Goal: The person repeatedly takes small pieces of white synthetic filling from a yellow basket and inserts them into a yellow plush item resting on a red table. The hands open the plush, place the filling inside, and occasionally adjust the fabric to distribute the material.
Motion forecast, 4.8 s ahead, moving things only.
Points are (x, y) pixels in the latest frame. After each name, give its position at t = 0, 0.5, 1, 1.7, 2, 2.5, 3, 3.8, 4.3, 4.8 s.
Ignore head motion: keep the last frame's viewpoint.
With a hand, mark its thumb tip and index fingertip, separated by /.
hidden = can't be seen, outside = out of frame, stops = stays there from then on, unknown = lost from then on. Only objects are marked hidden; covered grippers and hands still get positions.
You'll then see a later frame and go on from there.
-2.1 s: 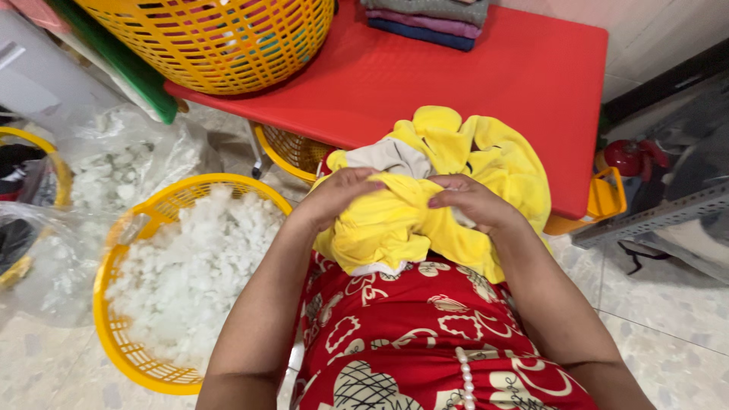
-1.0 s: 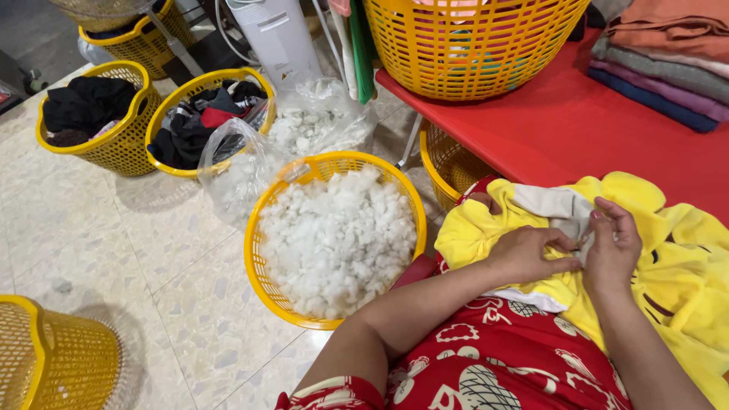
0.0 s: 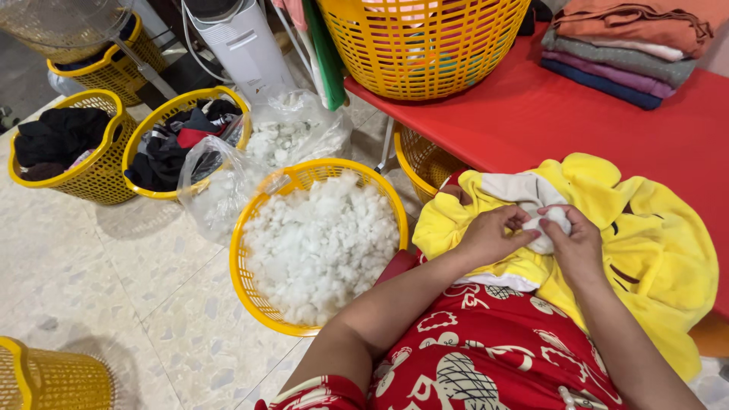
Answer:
clump of white filling: (547, 225) (541, 236) (555, 232) (553, 238) (545, 237) (557, 233) (584, 233) (577, 228) (567, 232) (557, 229)
left hand: (535, 235)/(524, 223) (528, 233)/(521, 225) (532, 235)/(527, 223) (534, 234)/(530, 223) (530, 236)/(522, 231) (521, 229)/(517, 229) (482, 203)/(476, 205) (540, 239)/(540, 217) (549, 239)/(541, 234) (547, 238)/(537, 238)
right hand: (542, 222)/(541, 213) (535, 235)/(536, 223) (547, 228)/(551, 222) (547, 236)/(551, 227) (539, 239)/(543, 227) (548, 233)/(549, 228) (571, 228)/(569, 226) (588, 228)/(574, 217) (572, 233)/(565, 224) (581, 232)/(569, 212)

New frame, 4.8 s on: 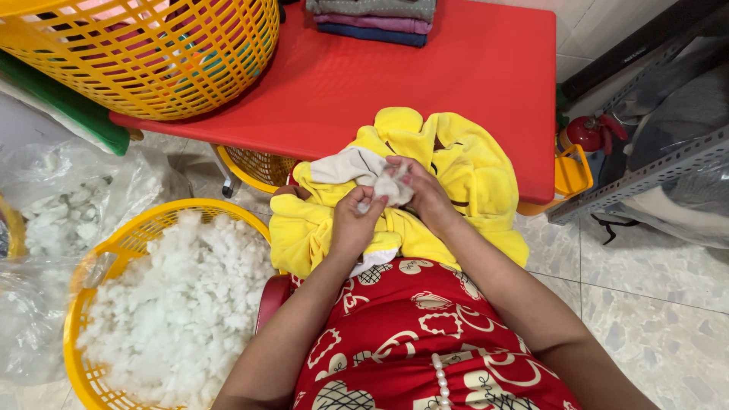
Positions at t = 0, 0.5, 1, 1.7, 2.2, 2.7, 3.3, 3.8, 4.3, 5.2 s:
clump of white filling: (391, 186) (392, 191) (407, 176) (391, 192) (400, 183) (410, 184) (399, 184) (384, 186) (389, 193) (381, 189)
left hand: (386, 198)/(380, 201) (388, 201)/(385, 202) (351, 190)/(351, 190) (379, 197)/(379, 197) (365, 195)/(369, 192) (240, 187)/(238, 179) (264, 208)/(246, 182) (374, 196)/(368, 180) (365, 193)/(359, 181) (386, 202)/(382, 193)
right hand: (408, 180)/(393, 166) (394, 194)/(390, 184) (408, 177)/(409, 169) (386, 204)/(387, 182) (404, 183)/(407, 181) (414, 181)/(411, 175) (408, 182)/(401, 164) (388, 197)/(389, 171) (388, 197)/(387, 189) (390, 197)/(382, 168)

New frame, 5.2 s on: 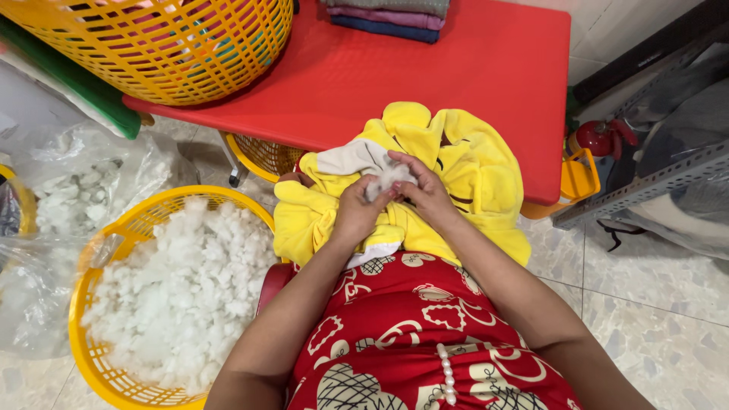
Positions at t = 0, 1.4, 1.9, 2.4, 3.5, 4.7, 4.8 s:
clump of white filling: (390, 179) (376, 183) (346, 178) (373, 183) (324, 165) hidden hidden
left hand: (394, 192)/(390, 183) (380, 184)/(379, 176) (360, 171)/(358, 170) (385, 183)/(384, 174) (318, 154)/(328, 159) (230, 205)/(205, 190) (251, 190)/(225, 166)
right hand: (398, 188)/(392, 159) (391, 193)/(392, 180) (420, 173)/(416, 171) (390, 196)/(391, 186) (381, 213)/(376, 206) (398, 182)/(393, 167) (407, 190)/(407, 146)

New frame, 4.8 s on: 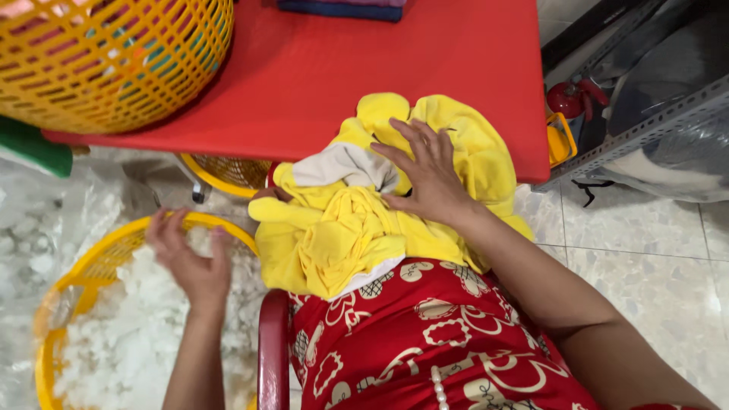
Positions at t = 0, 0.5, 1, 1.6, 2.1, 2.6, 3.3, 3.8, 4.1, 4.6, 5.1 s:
yellow plush toy cover: (393, 194) (404, 186) (391, 129) (390, 86) (384, 108) (416, 91) (417, 96) (412, 139) (411, 135) (396, 142) (409, 143)
left hand: (221, 231)/(185, 210) (307, 245)/(301, 217) (335, 192)/(314, 133) (285, 92)/(276, 36) (301, 153)/(270, 121) (285, 96)/(236, 41) (305, 183)/(298, 166) (299, 157)/(298, 152) (248, 144)/(254, 124) (262, 164)/(236, 154) (263, 165)/(262, 150)
right hand: (390, 199)/(382, 154) (458, 104)/(456, 78) (448, 211)/(451, 168) (532, 59)/outside (475, 171)/(472, 143) (577, 42)/outside (355, 111)/(353, 76) (357, 175)/(347, 171) (366, 120)/(366, 28) (312, 152)/(293, 119) (334, 165)/(334, 153)

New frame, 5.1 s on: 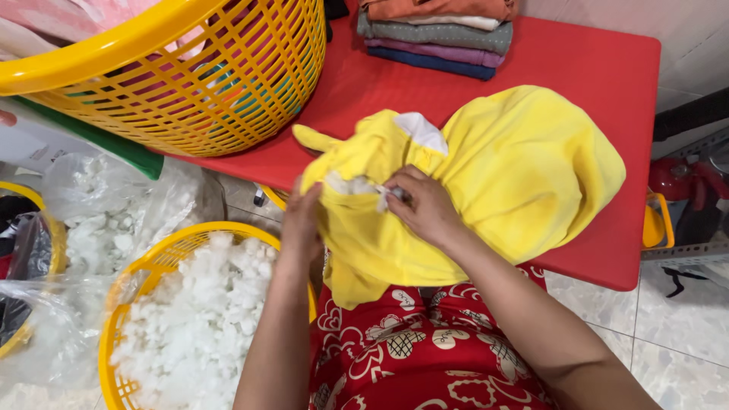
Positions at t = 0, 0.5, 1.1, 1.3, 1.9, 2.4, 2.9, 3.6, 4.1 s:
yellow plush toy cover: (461, 188) (480, 232) stops
small tuft of white filling: hidden hidden (409, 244) (419, 257) (417, 254) (386, 256) (257, 264) hidden hidden
left hand: (320, 186)/(322, 171) (385, 266)/(393, 254) (397, 268)/(380, 237) (407, 257)/(403, 239) (400, 260)/(398, 252) (394, 261)/(394, 240) (261, 260)/(271, 248) (278, 311)/(256, 298) (251, 291)/(229, 276)
right hand: (386, 199)/(388, 188) (439, 286)/(438, 278) (424, 243)/(422, 226) (421, 254)/(420, 233) (422, 259)/(421, 244) (400, 255)/(402, 238) (390, 264)/(385, 260) (408, 269)/(403, 261) (385, 294)/(380, 269)

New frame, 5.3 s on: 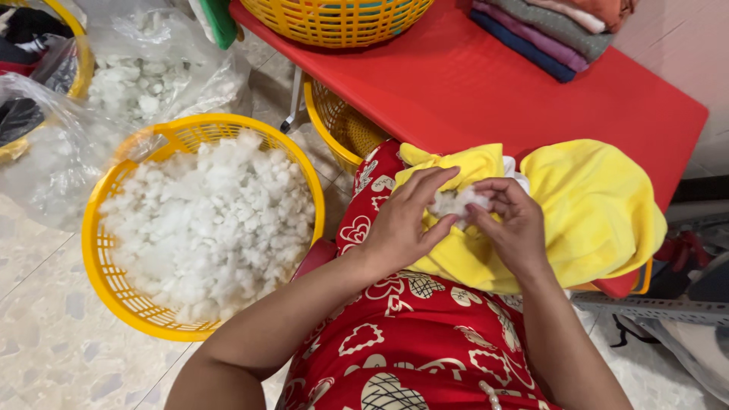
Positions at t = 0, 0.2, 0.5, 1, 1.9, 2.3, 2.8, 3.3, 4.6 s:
wad of white filling: hidden hidden hidden hidden (448, 189) (471, 178) (451, 178) (400, 127) (362, 134)
left hand: (451, 220)/(451, 180) (450, 205)/(449, 192) (435, 212)/(415, 152) (430, 202)/(426, 146) (438, 180)/(431, 176) (431, 151)/(429, 144) (456, 171)/(455, 166) (404, 125)/(410, 124) (357, 133)/(361, 132)
right hand: (469, 209)/(476, 189) (464, 213)/(475, 189) (470, 205)/(500, 168) (493, 156)/(504, 121) (467, 192)/(471, 186) (485, 183)/(490, 179) (462, 196)/(474, 168) (473, 182)/(480, 178) (463, 185)/(477, 145)

